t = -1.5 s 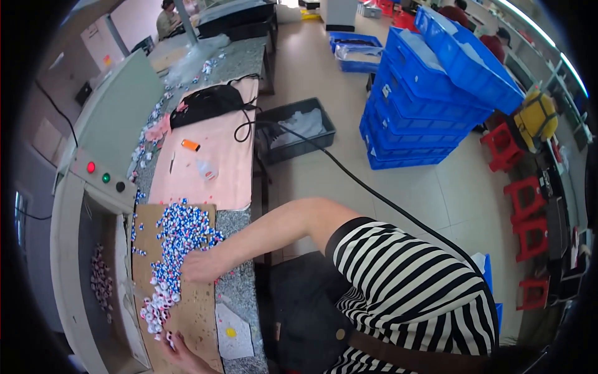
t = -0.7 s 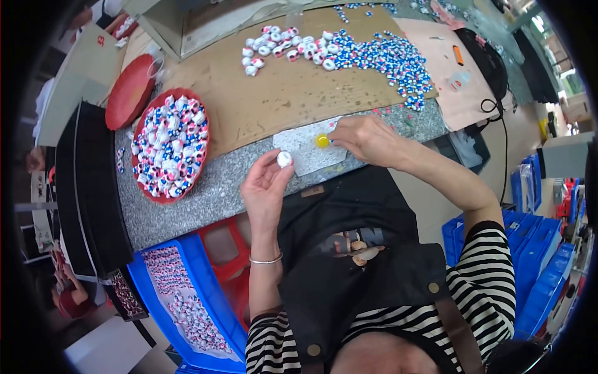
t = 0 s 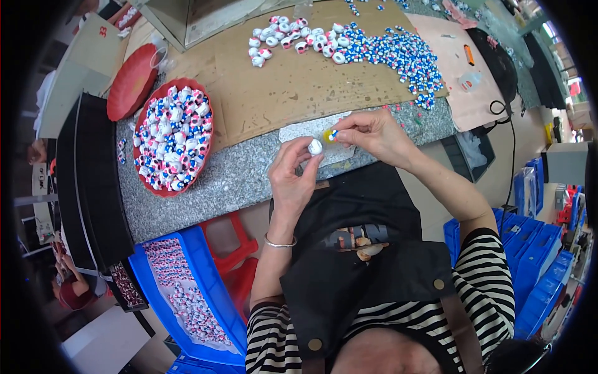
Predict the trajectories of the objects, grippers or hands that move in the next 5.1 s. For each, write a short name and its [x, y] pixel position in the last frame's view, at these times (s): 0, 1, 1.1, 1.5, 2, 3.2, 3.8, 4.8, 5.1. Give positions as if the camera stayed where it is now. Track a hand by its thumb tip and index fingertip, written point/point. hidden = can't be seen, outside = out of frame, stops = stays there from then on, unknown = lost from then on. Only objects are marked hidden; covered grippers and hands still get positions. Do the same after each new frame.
white and pink toy head: [315, 147] [206, 105] hidden hidden hidden hidden hidden hidden hidden
small blue and white toy body: [334, 135] [210, 110] hidden hidden hidden hidden hidden hidden hidden
white and pink toy head: [338, 58] [338, 58] [338, 58] [320, 75] [293, 104] [319, 146] [313, 152] hidden hidden
small blue and white toy body: hidden hidden hidden hidden hidden [334, 135] [321, 150] hidden hidden
white and pink toy head: hidden hidden hidden hidden hidden [318, 55] [318, 55] [311, 70] [306, 136]
left hand: [320, 156]/[312, 139] [223, 107]/[217, 89] [276, 86]/[278, 76] [332, 67]/[337, 57] [288, 106]/[292, 94] [322, 156]/[316, 138] [309, 157]/[316, 143] [309, 76]/[310, 64] [298, 142]/[303, 124]
right hand: [340, 138]/[335, 134] [365, 63]/[364, 59] [361, 65]/[360, 62] [361, 69]/[357, 64] [378, 93]/[376, 89] [340, 140]/[334, 136] [330, 151]/[323, 145] [372, 95]/[366, 88] [371, 102]/[363, 96]

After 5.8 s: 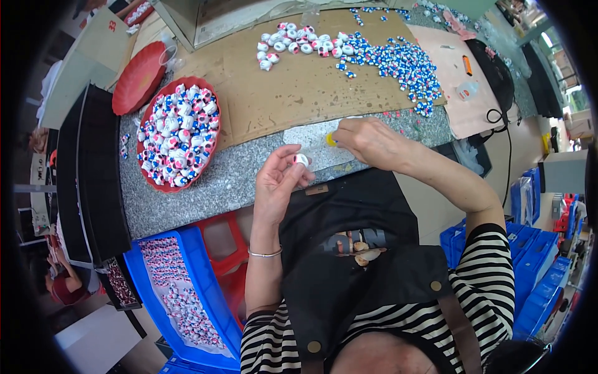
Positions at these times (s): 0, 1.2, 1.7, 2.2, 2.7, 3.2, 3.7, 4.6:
white and pink toy head: [300, 161] [319, 149] [336, 154] [322, 156] hidden hidden hidden hidden
small blue and white toy body: hidden [336, 136] [342, 150] [326, 156] hidden hidden hidden hidden
white and pink toy head: hidden [266, 64] [266, 64] [266, 64] [266, 64] [284, 118] [291, 157] [323, 157]
small blue and white toy body: hidden hidden hidden hidden hidden [365, 104] [353, 120] [325, 159]
left hand: [303, 169]/[300, 147] [324, 158]/[316, 138] [331, 161]/[333, 140] [313, 158]/[322, 147] [257, 80]/[250, 72] [287, 127]/[280, 112] [297, 166]/[289, 149] [319, 163]/[328, 150]
right hand: [346, 144]/[341, 138] [341, 140]/[338, 134] [346, 153]/[343, 151] [334, 158]/[326, 152] [353, 82]/[353, 81] [368, 109]/[366, 103] [344, 144]/[341, 141] [331, 160]/[327, 156]

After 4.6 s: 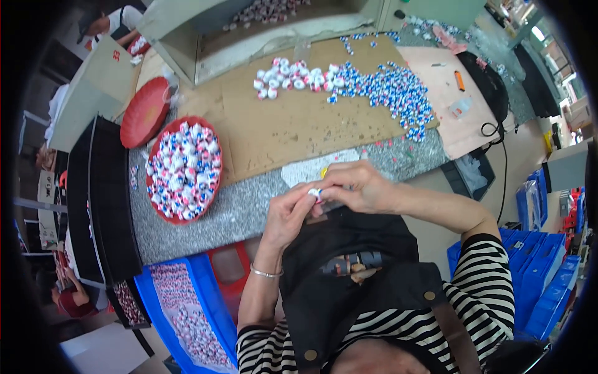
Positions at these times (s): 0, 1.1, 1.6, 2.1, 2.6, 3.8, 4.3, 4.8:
white and pink toy head: hidden [297, 142] [297, 187] [312, 184] [325, 195] hidden hidden hidden
small blue and white toy body: hidden [368, 124] [351, 145] [329, 171] [331, 193] hidden hidden hidden
white and pink toy head: hidden hidden hidden hidden hidden [298, 146] [298, 187] [300, 192]
small blue and white toy body: hidden hidden hidden hidden hidden [366, 134] [341, 167] [339, 177]
left hand: [314, 197]/[323, 184] [294, 146]/[297, 130] [300, 197]/[295, 177] [318, 192]/[310, 179] [324, 200]/[333, 188] [294, 150]/[295, 136] [294, 193]/[295, 177] [305, 200]/[297, 183]
right hand: [325, 194]/[321, 191] [371, 127]/[373, 125] [336, 174]/[331, 170] [336, 176]/[330, 170] [335, 197]/[327, 191] [371, 137]/[369, 132] [346, 168]/[344, 161] [338, 175]/[337, 172]

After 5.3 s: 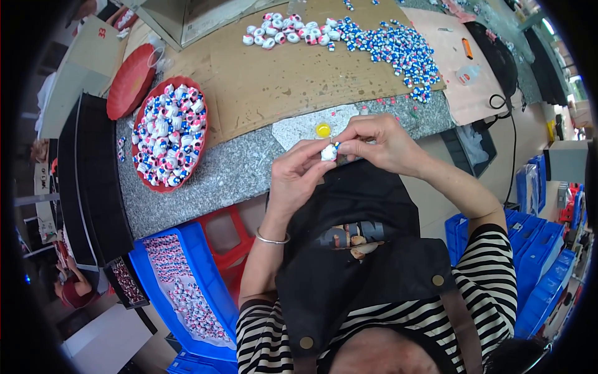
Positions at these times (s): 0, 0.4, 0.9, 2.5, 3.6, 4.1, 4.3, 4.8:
white and pink toy head: [328, 153] [301, 154] hidden hidden hidden hidden hidden hidden
small blue and white toy body: [335, 147] [309, 152] hidden hidden hidden hidden hidden hidden
white and pink toy head: hidden hidden hidden [294, 152] [188, 133] hidden hidden hidden
white and pink toy head: hidden hidden hidden hidden hidden hidden [262, 55] [297, 144]
small blue and white toy body: hidden hidden hidden hidden hidden hidden [356, 64] [349, 110]
left hand: [329, 162]/[328, 140] [300, 159]/[306, 146] [249, 70]/[243, 61] [301, 161]/[290, 145] [208, 143]/[204, 127] [251, 46]/[249, 39] [263, 56]/[263, 53] [292, 151]/[296, 131]
right hand: [343, 150]/[337, 147] [316, 152]/[309, 149] [339, 54]/[337, 49] [337, 132]/[332, 127] [337, 97]/[330, 90] [360, 62]/[356, 57] [362, 68]/[360, 65] [354, 114]/[352, 107]

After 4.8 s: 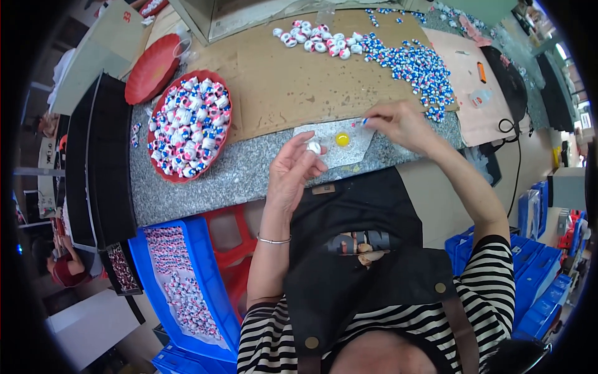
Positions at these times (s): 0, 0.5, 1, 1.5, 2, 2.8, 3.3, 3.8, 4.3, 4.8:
white and pink toy head: [314, 149] [309, 155] [344, 157] [295, 144] hidden hidden hidden hidden hidden hidden
small blue and white toy body: [364, 122] [359, 135] [353, 150] [305, 142] hidden hidden hidden hidden hidden hidden
white and pink toy head: hidden hidden hidden hidden hidden [308, 135] [304, 159] [322, 155] [336, 163] hidden
small blue and white toy body: hidden hidden hidden hidden hidden [392, 102] [371, 118] [344, 138] [343, 163] hidden
left hand: [309, 155]/[313, 136] [315, 166]/[307, 148] [343, 165]/[344, 145] [288, 150]/[291, 136] [262, 64]/[263, 53] [306, 137]/[306, 121] [303, 167]/[301, 149] [328, 164]/[320, 149] [335, 166]/[347, 155] [209, 103]/[199, 78]
right hand: [369, 126]/[368, 118] [349, 143]/[346, 139] [358, 153]/[352, 148] [338, 142]/[329, 135] [373, 71]/[366, 65] [394, 108]/[391, 103] [353, 140]/[347, 136] [352, 144]/[347, 137] [349, 164]/[343, 158] [389, 96]/[382, 86]

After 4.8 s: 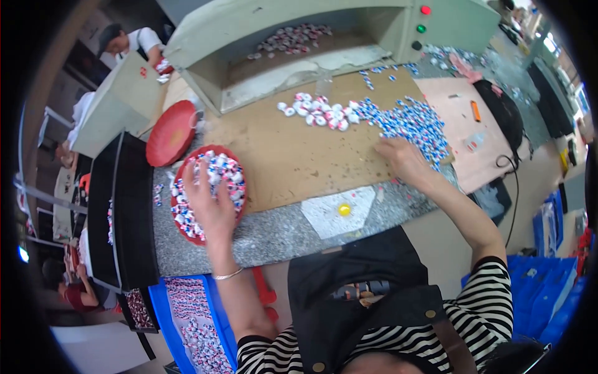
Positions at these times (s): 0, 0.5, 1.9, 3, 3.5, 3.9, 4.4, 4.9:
white and pink toy head: [281, 107] hidden [311, 225] [316, 215] hidden hidden hidden hidden
white and pink toy head: hidden hidden [290, 112] [290, 112] [290, 112] [306, 127] [308, 227] [323, 224]
small blue and white toy body: hidden hidden hidden hidden hidden [384, 164] [366, 183] [344, 205]
left hand: [225, 179]/[215, 157] [282, 114]/[284, 106] [318, 233]/[310, 218] [311, 218]/[316, 206] [281, 134]/[281, 122] [308, 133]/[309, 124] [311, 233]/[308, 216] [330, 229]/[322, 218]
right hand: [385, 158]/[379, 150] [389, 167]/[379, 163] [356, 208]/[350, 205] [340, 213]/[332, 206] [387, 145]/[384, 141] [389, 168]/[386, 163] [356, 209]/[352, 204] [350, 207]/[348, 201]

